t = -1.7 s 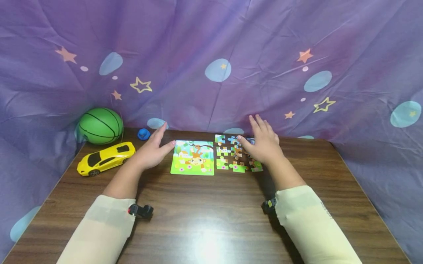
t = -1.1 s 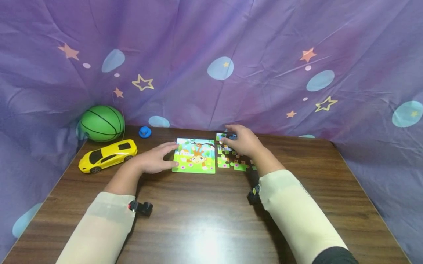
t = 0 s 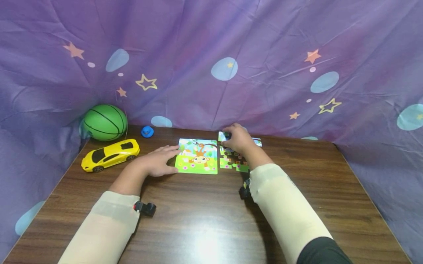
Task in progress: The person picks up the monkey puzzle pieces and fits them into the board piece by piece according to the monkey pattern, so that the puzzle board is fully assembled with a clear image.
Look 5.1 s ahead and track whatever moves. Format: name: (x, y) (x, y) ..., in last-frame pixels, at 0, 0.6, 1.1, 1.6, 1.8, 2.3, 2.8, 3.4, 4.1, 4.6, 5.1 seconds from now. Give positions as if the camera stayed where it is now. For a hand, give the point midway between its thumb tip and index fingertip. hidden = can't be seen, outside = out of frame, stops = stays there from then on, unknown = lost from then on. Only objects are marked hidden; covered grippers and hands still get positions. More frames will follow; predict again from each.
pale blue corner puzzle piece with leaves: (223, 136) (221, 135) (194, 139) (187, 143) stops
right hand: (228, 136) (225, 135) (201, 139) (195, 143) (195, 144) (193, 145) (193, 145) (197, 136) (238, 132) (247, 137) (246, 137)

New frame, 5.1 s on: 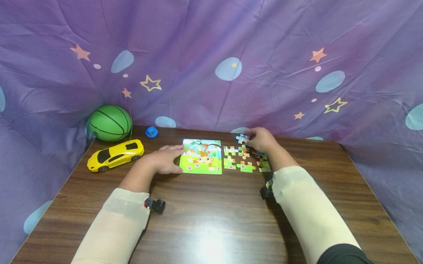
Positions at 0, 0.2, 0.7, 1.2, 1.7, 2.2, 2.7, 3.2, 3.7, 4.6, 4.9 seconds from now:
blue edge puzzle piece with branch and tail: (243, 139) (243, 138) (236, 136) (214, 141) (203, 144) stops
right hand: (250, 137) (250, 137) (243, 134) (221, 138) (210, 142) (207, 144) stops

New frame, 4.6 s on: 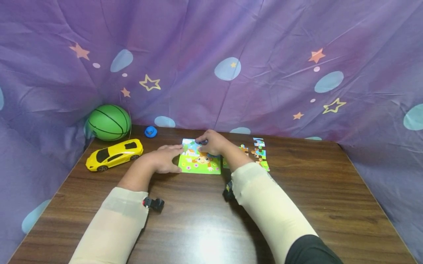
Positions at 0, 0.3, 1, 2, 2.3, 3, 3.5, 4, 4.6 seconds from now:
blue corner puzzle piece with branch: (259, 142) (259, 142) hidden (259, 142) (259, 141) (258, 137) (238, 133) (217, 131) (212, 144)
right hand: (204, 145) (204, 143) (244, 132) (263, 140) (262, 140) (261, 134) (243, 130) (222, 129) (216, 144)

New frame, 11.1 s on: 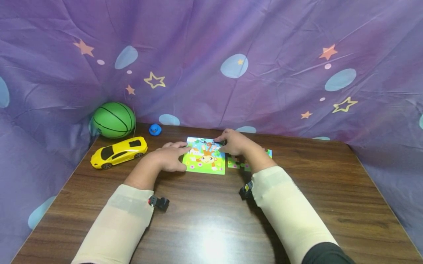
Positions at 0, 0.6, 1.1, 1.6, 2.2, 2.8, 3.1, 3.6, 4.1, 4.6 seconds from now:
green and white edge puzzle piece: hidden hidden (232, 150) (234, 150) (235, 147) (225, 143) (209, 146) (196, 151) (194, 153) (192, 153)
right hand: (222, 145) (222, 146) (236, 144) (241, 148) (241, 145) (229, 138) (214, 142) (205, 147) (203, 155) (199, 154)

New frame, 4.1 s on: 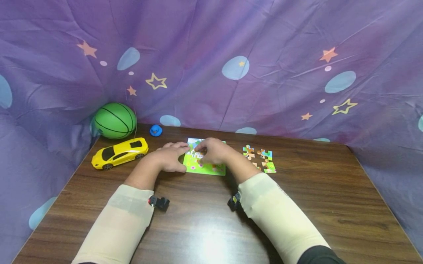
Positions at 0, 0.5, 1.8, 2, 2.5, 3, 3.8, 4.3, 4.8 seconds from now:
right hand: (203, 156) (200, 155) (201, 154) (201, 154) (225, 144) (250, 144) (255, 150) stops

